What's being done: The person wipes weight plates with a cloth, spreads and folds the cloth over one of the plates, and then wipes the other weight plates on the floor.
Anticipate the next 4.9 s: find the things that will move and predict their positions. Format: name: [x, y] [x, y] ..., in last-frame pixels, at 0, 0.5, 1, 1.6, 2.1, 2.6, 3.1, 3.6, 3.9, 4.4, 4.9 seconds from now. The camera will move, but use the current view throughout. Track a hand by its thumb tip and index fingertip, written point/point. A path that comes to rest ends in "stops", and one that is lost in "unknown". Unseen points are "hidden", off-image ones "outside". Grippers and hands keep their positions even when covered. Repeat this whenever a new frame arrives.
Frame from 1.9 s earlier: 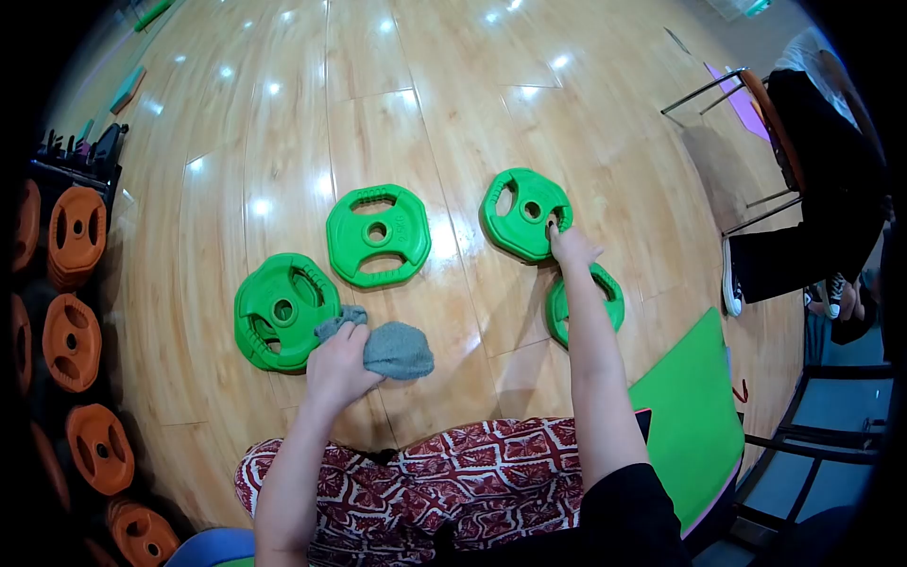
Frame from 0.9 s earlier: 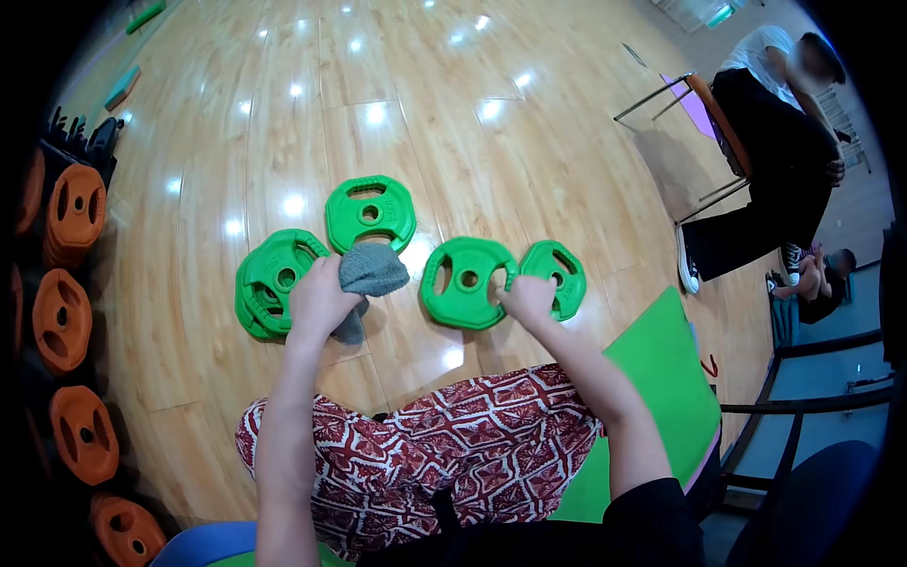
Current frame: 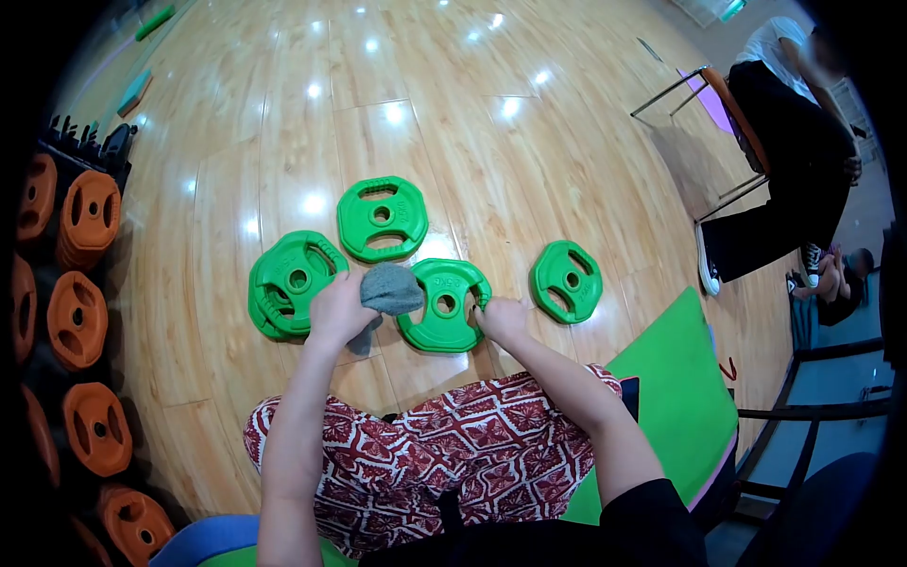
gray cloth: [387, 293] [413, 326] [425, 319] [410, 313] [424, 314] [415, 310] [436, 288] [468, 199] [488, 170] [557, 71] [507, 306]
left hand: [373, 312]/[362, 284] [396, 330]/[390, 292] [395, 306]/[401, 303] [381, 302]/[368, 295] [377, 322]/[371, 298] [381, 325]/[378, 309] [383, 238]/[380, 239] [373, 169]/[368, 160] [393, 47]/[388, 50] outside [378, 317]/[373, 312]
right hand: [476, 311]/[493, 315] [448, 340]/[449, 321] [465, 280]/[458, 293] [452, 287]/[448, 285] [471, 299]/[472, 268] [465, 304]/[467, 303] [509, 241]/[504, 242] [556, 213]/[575, 152] [576, 143]/[586, 80] [641, 74]/[630, 53] [571, 335]/[572, 329]

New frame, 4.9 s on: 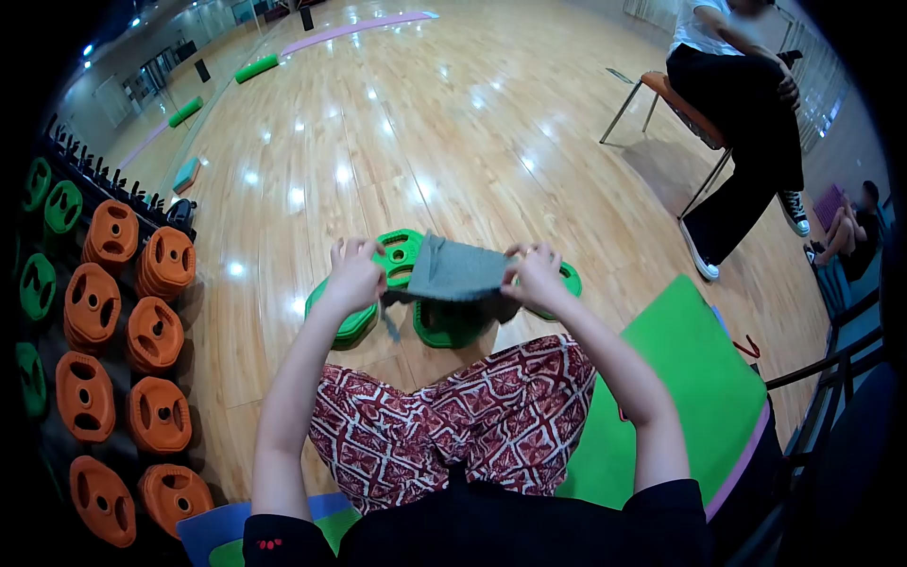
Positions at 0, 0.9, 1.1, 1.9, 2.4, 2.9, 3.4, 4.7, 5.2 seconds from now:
gray cloth: [453, 272] [460, 278] [460, 280] [441, 307] [444, 305] [442, 305] [440, 309] [439, 315] [442, 306]
left hand: [379, 282]/[376, 280] [415, 308]/[404, 303] [419, 303]/[407, 297] [392, 321]/[381, 306] [445, 308]/[440, 288] [442, 318]/[438, 298] [441, 322]/[437, 303] [435, 344]/[434, 321] [440, 290]/[434, 274]
right hand: [508, 291]/[509, 288] [496, 322]/[502, 310] [494, 326]/[496, 316] [486, 327]/[486, 314] [452, 303]/[456, 283] [448, 318]/[449, 296] [445, 321]/[449, 302] unknown

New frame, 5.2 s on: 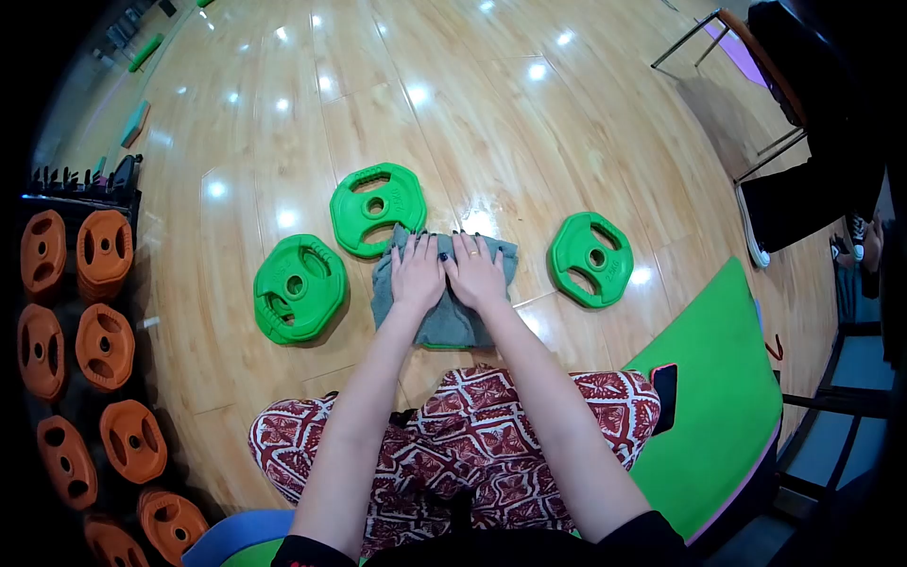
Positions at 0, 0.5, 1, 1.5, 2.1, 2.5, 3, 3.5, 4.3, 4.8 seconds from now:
gray cloth: [444, 286] [444, 289] [442, 293] [441, 298] [432, 303] [436, 295] stops
left hand: [440, 263]/[431, 236] [443, 313]/[434, 277] unknown
right hand: [447, 261]/[460, 235] [445, 307]/[457, 275] unknown

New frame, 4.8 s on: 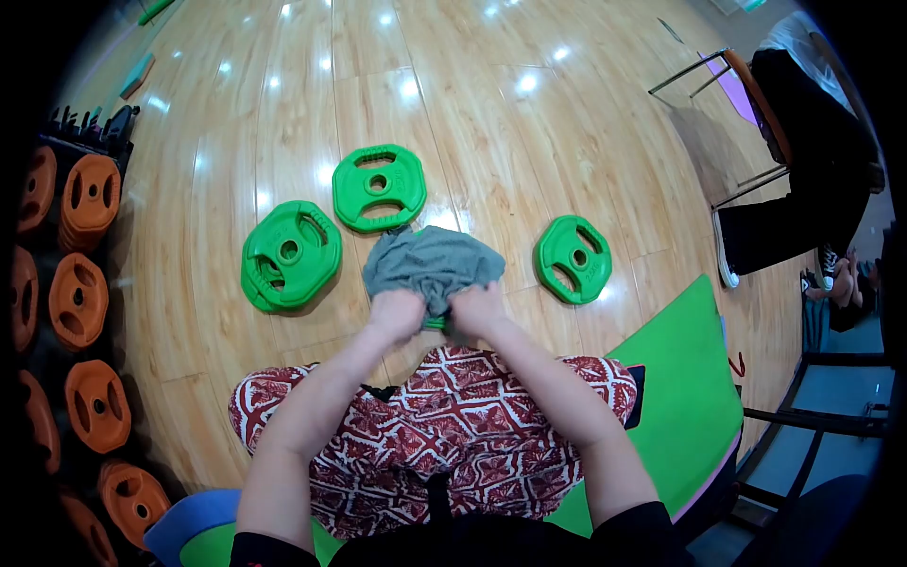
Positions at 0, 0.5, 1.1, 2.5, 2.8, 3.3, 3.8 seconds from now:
gray cloth: [432, 269] [433, 269] [429, 267] [428, 263] [412, 266] [415, 243] [441, 233]
left hand: [418, 308]/[411, 309] [412, 297]/[403, 298] [403, 306]/[394, 302] [391, 288]/[384, 268] [443, 337]/[455, 301] [387, 278]/[375, 233] [388, 274]/[373, 229]
right hand: [457, 315]/[459, 310] [463, 307]/[460, 303] [469, 278]/[468, 273] [442, 295]/[430, 263] [464, 261]/[463, 234] [425, 277]/[428, 245] [495, 236]/[494, 228]

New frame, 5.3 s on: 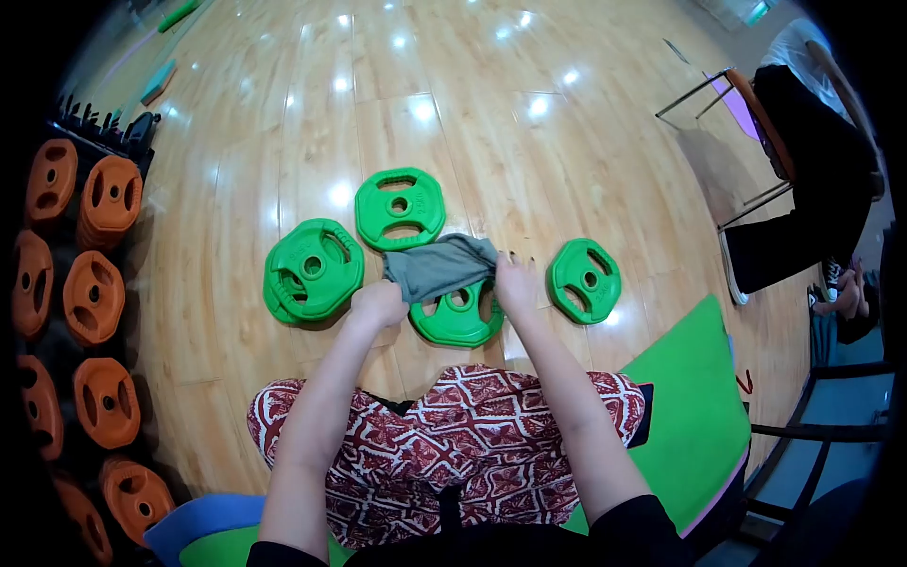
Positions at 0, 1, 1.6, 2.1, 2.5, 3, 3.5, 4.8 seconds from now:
green weight plate: [458, 299] [458, 299] [459, 299] [464, 308] [476, 340] [468, 281] [463, 278] [464, 298]
gray cloth: [441, 266] [374, 319] [389, 332] stops
left hand: [402, 308]/[392, 302] [358, 301]/[354, 301] [420, 332]/[427, 308] [427, 349]/[432, 325] [445, 366]/[441, 340] [440, 275]/[427, 252] [431, 271]/[418, 258] [418, 306]/[401, 264]
right hand: [505, 271]/[502, 255] [521, 318]/[521, 309] [493, 332]/[482, 297] [504, 349]/[492, 320] [532, 352]/[514, 338] [503, 274]/[511, 262] [504, 261]/[513, 255] [485, 298]/[499, 256]

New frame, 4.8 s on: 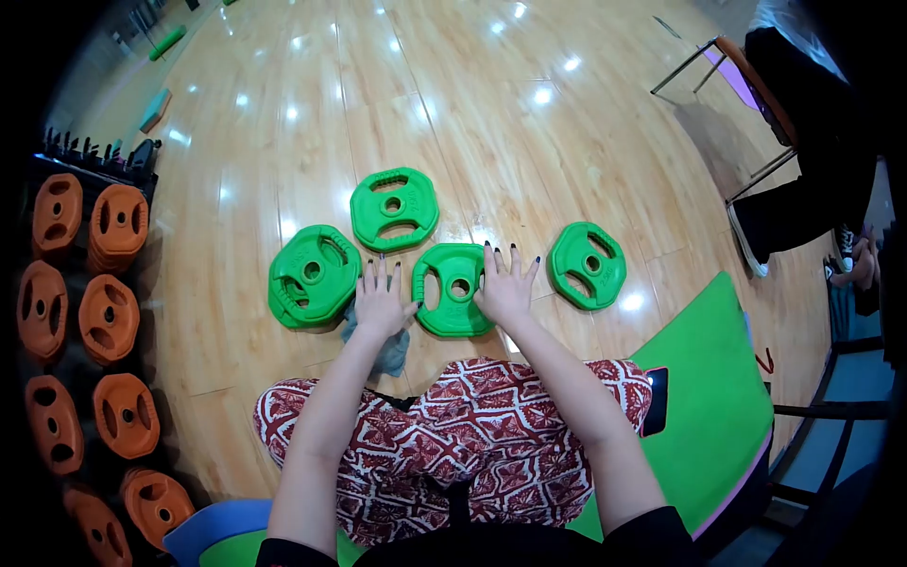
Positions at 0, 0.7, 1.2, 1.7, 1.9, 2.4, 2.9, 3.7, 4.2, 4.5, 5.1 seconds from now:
gray cloth: [378, 340] [436, 299] [428, 299] [433, 274] [450, 275] [450, 284] [440, 299] [444, 259] [458, 257] [459, 254] [456, 239]
left hand: [416, 302]/[396, 263] [435, 300]/[443, 293] [432, 300]/[422, 268] [394, 268]/[378, 257] [433, 296]/[403, 282] [403, 292]/[397, 279] [364, 296]/[381, 282] [367, 250]/[366, 243] [393, 307]/[396, 300] [427, 290]/[428, 268] [459, 260]/[452, 236]
right hand: [482, 290]/[492, 246] [453, 328]/[454, 288] [466, 294]/[470, 287] [499, 251]/[505, 246] [494, 257]/[500, 250] [503, 315]/[500, 290] [501, 313]/[508, 308] [521, 243]/[519, 223] [521, 308]/[520, 299] [480, 293]/[479, 266] [468, 259]/[475, 235]

